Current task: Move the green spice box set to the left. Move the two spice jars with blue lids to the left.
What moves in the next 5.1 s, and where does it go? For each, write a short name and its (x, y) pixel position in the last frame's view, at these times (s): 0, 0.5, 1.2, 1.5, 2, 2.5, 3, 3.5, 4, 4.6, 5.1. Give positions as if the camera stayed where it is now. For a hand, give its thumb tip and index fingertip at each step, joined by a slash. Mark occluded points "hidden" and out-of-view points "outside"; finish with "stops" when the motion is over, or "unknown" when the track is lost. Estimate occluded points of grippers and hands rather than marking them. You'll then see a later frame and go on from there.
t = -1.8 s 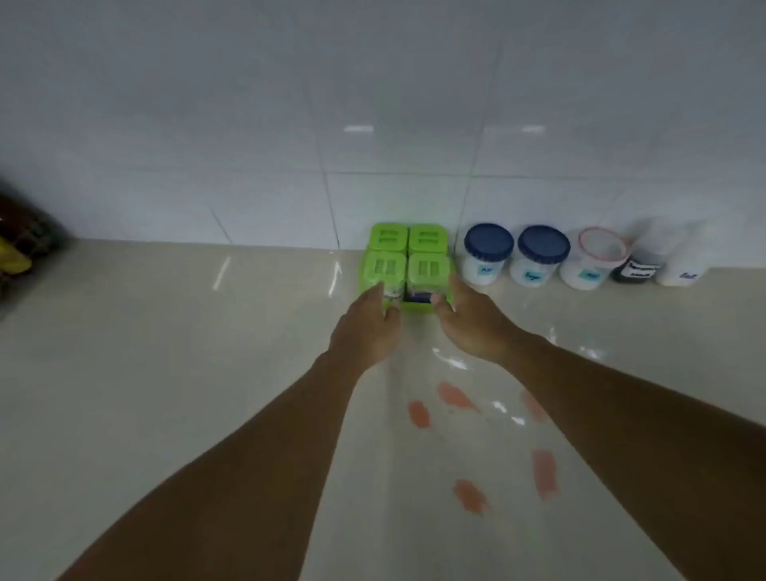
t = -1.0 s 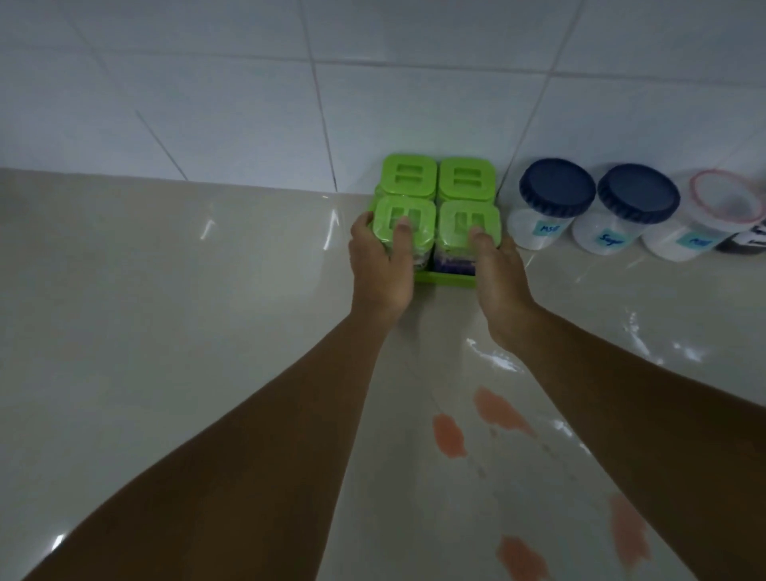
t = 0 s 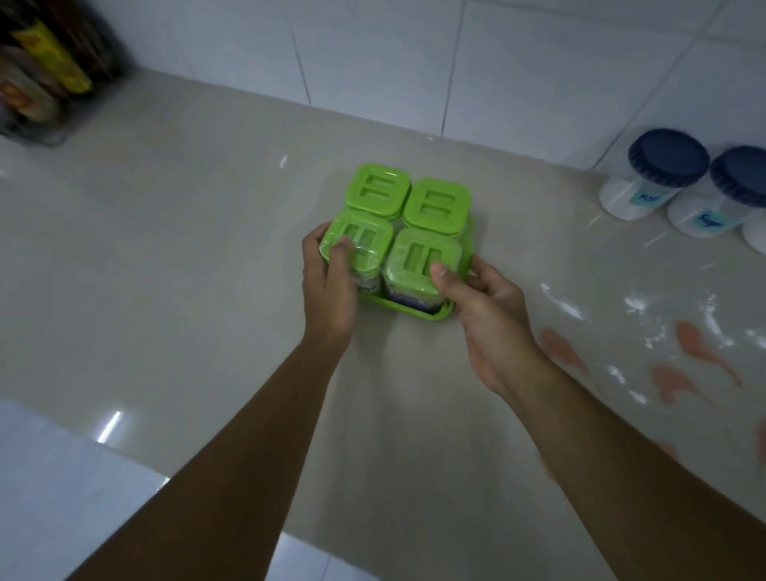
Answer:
green spice box set: (399, 240) (336, 259) (298, 246) stops
spice jar with blue lid: (653, 174) (653, 174) (653, 174) (653, 174) (653, 174) (667, 164) (662, 181) (557, 247) (365, 356) (257, 368) (276, 387)
spice jar with blue lid: (722, 192) (722, 192) (722, 192) (722, 192) (722, 192) (711, 179) (700, 193) (610, 249) (456, 317) (393, 320) (379, 309)
left hand: (343, 242)/(340, 228) (263, 266)/(264, 254) (257, 255)/(236, 229) (425, 247)/(420, 206) (653, 209)/(647, 153) (682, 195)/(656, 131) (659, 220)/(645, 142) (547, 290)/(520, 198) (390, 379)/(345, 298) (302, 354)/(248, 290) (296, 305)/(288, 255)
right hand: (431, 270)/(438, 254) (356, 296)/(366, 280) (335, 286)/(357, 268) (488, 291)/(495, 247) (720, 259)/(723, 204) (715, 202)/(746, 160) (693, 226)/(744, 166) (581, 288)/(648, 224) (431, 363)/(474, 294) (369, 364)/(396, 297) (358, 356)/(372, 295)

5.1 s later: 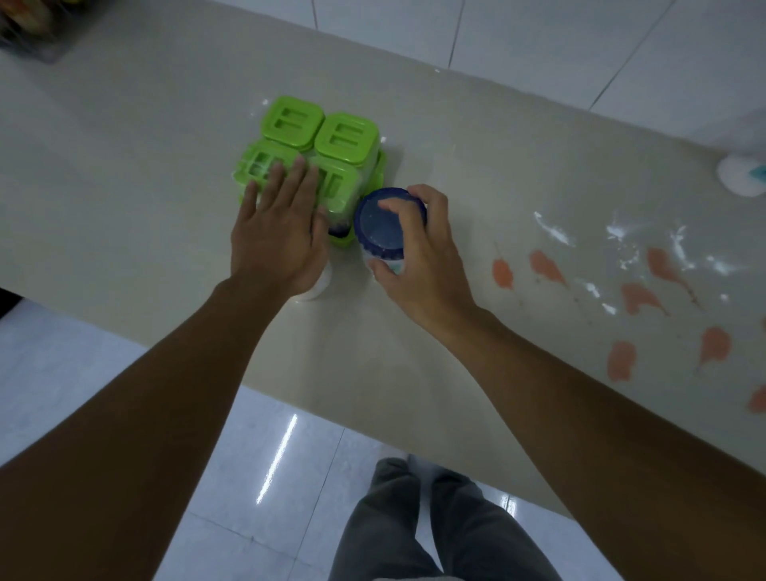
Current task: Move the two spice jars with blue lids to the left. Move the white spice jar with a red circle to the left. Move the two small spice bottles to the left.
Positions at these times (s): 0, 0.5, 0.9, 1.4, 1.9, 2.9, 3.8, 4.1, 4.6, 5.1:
white spice jar with red-rimmed lid: (744, 171) (744, 171) (744, 171) (744, 171) (744, 155) (523, 152) (421, 159) (428, 165) stops
left hand: (317, 212)/(307, 168) (483, 164)/(478, 121) (615, 178)/(625, 149) (618, 185)/(623, 162) (620, 181)/(620, 164) (442, 312)/(449, 274) (441, 314)/(447, 272) (439, 313)/(451, 276) (670, 250)/(658, 220) outside
right hand: (372, 262)/(386, 205) (517, 239)/(543, 194) (704, 244)/(723, 210) (763, 166)/outside (753, 157)/outside (503, 172)/(558, 105) (412, 204)/(428, 129) (477, 219)/(493, 136) (696, 247)/(728, 203) outside

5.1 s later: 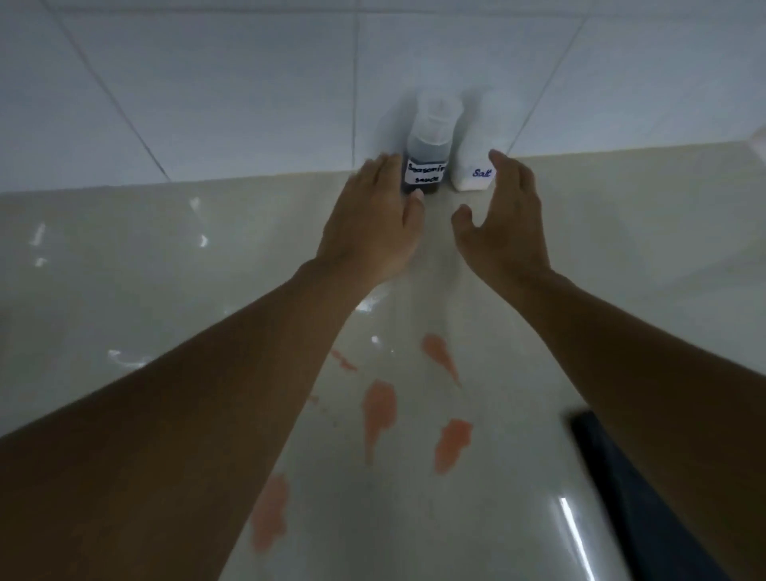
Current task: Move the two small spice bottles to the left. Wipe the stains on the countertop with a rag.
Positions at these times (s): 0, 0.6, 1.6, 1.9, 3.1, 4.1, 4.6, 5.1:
small bottle of dark sauce: (430, 145) (436, 129) outside outside outside stops
small white salt bottle: (481, 149) (484, 144) outside outside outside outside stops
left hand: (411, 193)/(392, 152) (452, 142)/(422, 110) outside outside outside outside (212, 432)/(215, 341) (596, 499)/(630, 435)
right hand: (465, 209)/(497, 153) (466, 137)/(495, 130) outside outside outside outside (329, 406)/(355, 339) (623, 529)/(661, 488)

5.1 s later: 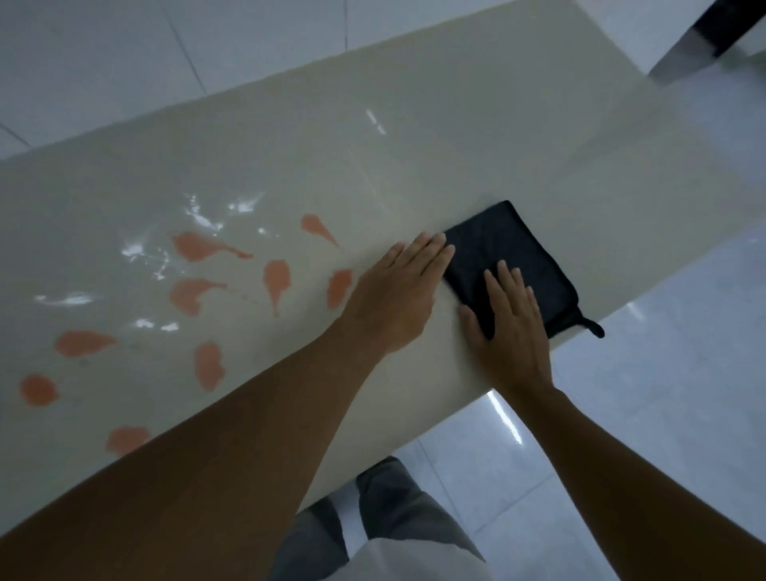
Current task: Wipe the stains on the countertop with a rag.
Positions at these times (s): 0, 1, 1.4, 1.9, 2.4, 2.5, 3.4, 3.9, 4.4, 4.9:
dark rag with loop: (511, 271) (474, 262) (354, 235) (195, 235) (206, 223) (158, 243) (148, 303) (81, 306) (159, 285) (212, 315)
left hand: (436, 286)/(449, 235) (345, 237)/(349, 210) (110, 297)/(98, 263) outside outside outside outside outside outside outside
right hand: (470, 306)/(494, 273) (426, 264)/(445, 221) (293, 238)/(311, 199) (131, 254)/(132, 216) (130, 237)/(129, 201) (93, 265)/(85, 230) (86, 342)/(79, 316) (26, 352)/outside (107, 316)/(66, 296) (184, 349)/(131, 334)

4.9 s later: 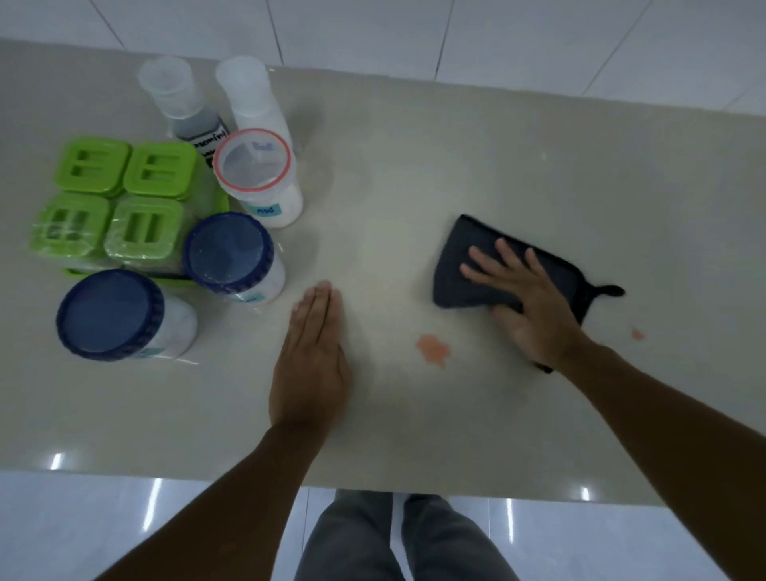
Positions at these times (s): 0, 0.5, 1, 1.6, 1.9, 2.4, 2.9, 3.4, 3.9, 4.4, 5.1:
dark rag with loop: (509, 281) (482, 326) (464, 346) (465, 355) (622, 346) (534, 350) (524, 423) (578, 369) (729, 317) (678, 376) outside
left hand: (326, 338)/(326, 293) (333, 341)/(328, 296) (343, 335)/(334, 289) (342, 347)/(346, 295) (395, 329)/(396, 287) (397, 330)/(396, 286) (398, 332)/(396, 286) (422, 339)/(426, 289) (497, 326)/(500, 284) (527, 334)/(525, 288) (628, 351)/(623, 305)
right hand: (493, 299)/(467, 265) (469, 340)/(436, 314) (457, 366)/(418, 351) (431, 390)/(421, 336) (579, 354)/(580, 301) (499, 382)/(475, 332) (511, 451)/(478, 419) (523, 396)/(521, 340) (662, 300)/(671, 262) (620, 393)/(618, 342) outside

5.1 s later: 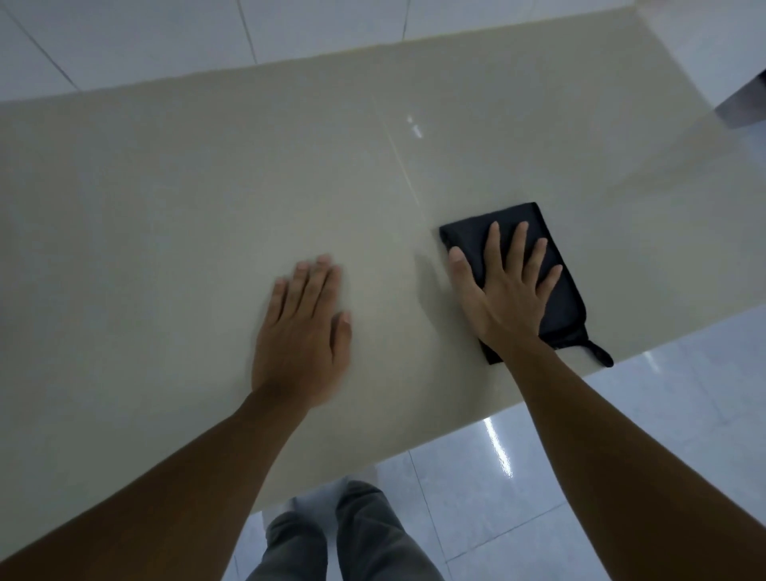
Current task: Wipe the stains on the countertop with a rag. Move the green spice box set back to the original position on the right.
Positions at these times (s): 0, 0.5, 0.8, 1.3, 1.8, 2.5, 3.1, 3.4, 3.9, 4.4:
left hand: (337, 314)/(327, 269) (263, 305)/(251, 252) (49, 276)/(55, 220) outside outside outside outside outside outside outside
right hand: (460, 257)/(499, 225) (346, 286)/(368, 237) (155, 291)/(170, 241) outside outside outside outside outside (1, 123)/outside outside

